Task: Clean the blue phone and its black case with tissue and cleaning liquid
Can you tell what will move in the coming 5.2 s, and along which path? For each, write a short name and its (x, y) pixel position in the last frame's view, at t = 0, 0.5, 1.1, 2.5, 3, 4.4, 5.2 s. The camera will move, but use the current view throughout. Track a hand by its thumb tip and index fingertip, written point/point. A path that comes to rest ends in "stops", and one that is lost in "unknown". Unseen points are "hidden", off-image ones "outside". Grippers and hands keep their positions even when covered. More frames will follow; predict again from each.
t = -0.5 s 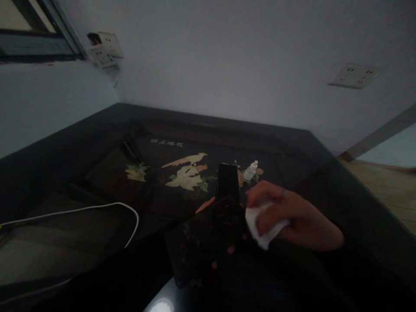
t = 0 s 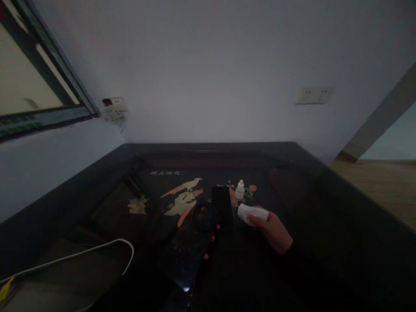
black phone case: (190, 245) (197, 201) (198, 199) (192, 205) stops
blue phone: (222, 205) (222, 205) (222, 205) (214, 236) (217, 238) (225, 252) (223, 257)
white tissue: (251, 214) (252, 219) (253, 220) (249, 209) (244, 213) (230, 204) (225, 222)
left hand: (194, 204)/(214, 216) (209, 193)/(201, 182) (210, 192)/(197, 182) (206, 224)/(209, 209) (210, 224)/(210, 211) (210, 224)/(220, 217) (204, 223)/(218, 215)
right hand: (249, 214)/(247, 210) (250, 220)/(247, 216) (249, 222)/(246, 217) (245, 213)/(248, 204) (243, 213)/(242, 209) (228, 221)/(216, 205) (226, 237)/(215, 223)

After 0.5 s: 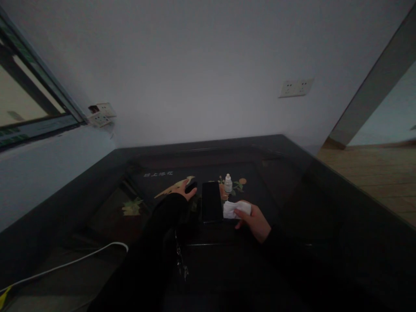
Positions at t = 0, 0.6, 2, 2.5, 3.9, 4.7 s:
blue phone: (212, 202) (212, 202) (204, 228) (207, 230) (216, 242) (214, 247)
white tissue: (236, 209) (237, 209) (234, 200) (230, 204) (214, 197) (211, 213)
left hand: (198, 189)/(191, 180) (200, 188)/(188, 180) (192, 216)/(198, 203) (196, 216)/(200, 206) (198, 217)/(209, 210) (194, 216)/(208, 209)
right hand: (234, 209)/(232, 206) (233, 211)/(231, 207) (230, 204)/(234, 195) (228, 204)/(228, 200) (213, 212)/(201, 198) (212, 227)/(202, 215)

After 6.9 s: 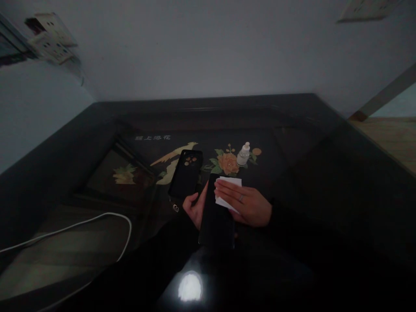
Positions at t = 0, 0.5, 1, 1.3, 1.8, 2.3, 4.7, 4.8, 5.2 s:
blue phone: (218, 214) (217, 205) (217, 209) (216, 208) (217, 212) (218, 216) hidden (216, 209) (211, 207)
white tissue: (228, 193) (223, 234) (226, 248) (226, 241) (235, 188) (232, 194) (216, 236) (221, 204) (226, 207)
right hand: (225, 226)/(212, 207) (232, 257)/(212, 234) (237, 256)/(214, 235) (239, 250)/(216, 232) (233, 209)/(221, 192) (233, 211)/(220, 194) (226, 261)/(204, 236) (224, 240)/(206, 218) (227, 239)/(209, 217)

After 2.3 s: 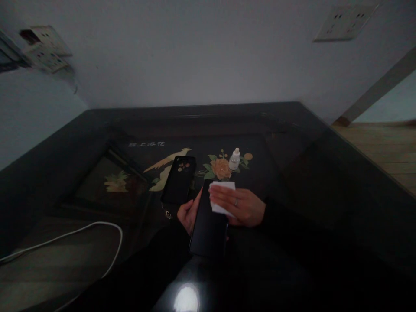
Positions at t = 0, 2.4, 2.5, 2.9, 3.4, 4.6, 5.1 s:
blue phone: (210, 220) hidden (208, 214) (203, 211) (204, 206) hidden (214, 196)
white tissue: (222, 198) (206, 240) (212, 208) (216, 211) (213, 246) (222, 183) (216, 215)
right hand: (224, 215)/(212, 198) (216, 265)/(195, 241) (214, 244)/(198, 223) (217, 242)/(200, 221) (226, 263)/(202, 244) (217, 213)/(205, 191) (221, 227)/(205, 208)

